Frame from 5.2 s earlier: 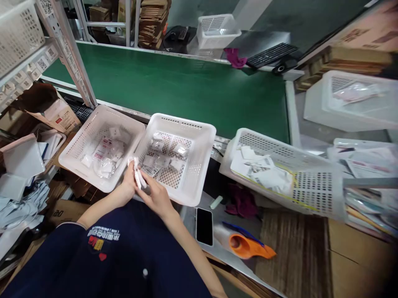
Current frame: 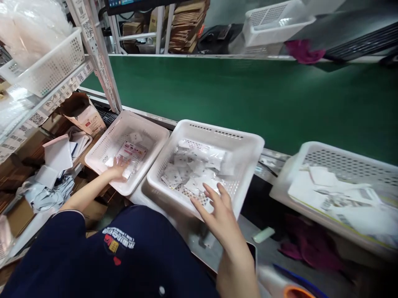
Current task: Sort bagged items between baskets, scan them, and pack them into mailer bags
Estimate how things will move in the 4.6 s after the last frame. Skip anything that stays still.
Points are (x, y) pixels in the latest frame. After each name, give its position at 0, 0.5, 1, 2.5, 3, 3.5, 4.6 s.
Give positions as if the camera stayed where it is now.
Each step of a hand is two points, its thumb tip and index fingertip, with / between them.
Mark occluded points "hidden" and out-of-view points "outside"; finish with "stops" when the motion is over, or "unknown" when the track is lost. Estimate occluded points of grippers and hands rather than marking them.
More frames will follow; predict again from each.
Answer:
handful of small clear-bagged items: (127, 170) (135, 163) (176, 185) (169, 182) hidden hidden hidden
few small white packets: (137, 138) (137, 138) (137, 138) (137, 138) (137, 138) (135, 152) (144, 146)
left hand: (128, 178)/(129, 160) (128, 168)/(128, 160) (158, 180)/(161, 172) (167, 163)/(171, 168) (115, 163)/(114, 156) (133, 156)/(130, 154) (139, 145)/(139, 140)
right hand: (191, 197)/(199, 184) (192, 201)/(197, 188) (159, 190)/(169, 165) (167, 190)/(168, 171) (151, 164)/(154, 153) (165, 160)/(161, 153) unknown

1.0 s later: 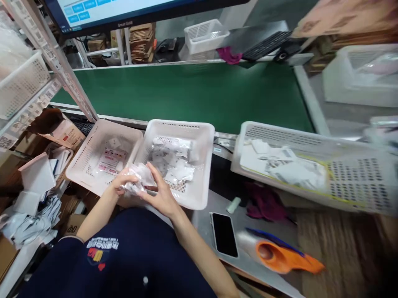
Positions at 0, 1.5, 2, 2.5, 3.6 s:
few small white packets: (116, 143) (116, 143) (116, 143) (116, 158) (125, 151)
left hand: (137, 180)/(139, 172) (143, 162)/(149, 167) (99, 173)/(97, 166) (113, 163)/(111, 161) (119, 151)/(119, 146)
right hand: (137, 189)/(145, 164) (146, 187)/(145, 170) (131, 167)/(132, 155) (141, 160)/(138, 154) unknown

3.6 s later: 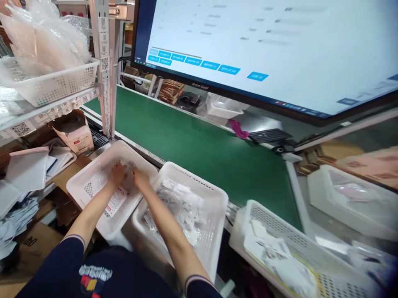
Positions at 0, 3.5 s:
pinkish-white perforated plastic basket: (112, 187) (112, 169)
left hand: (125, 174)/(126, 169) (70, 178)/(63, 181)

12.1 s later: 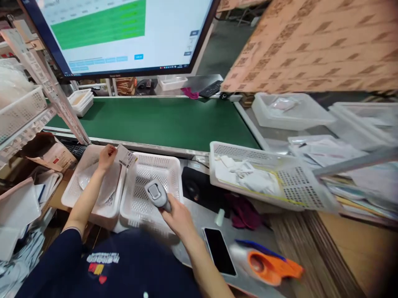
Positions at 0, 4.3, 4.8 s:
left hand: (115, 150)/(115, 151) (161, 203)/(152, 181) (108, 212)/(108, 201)

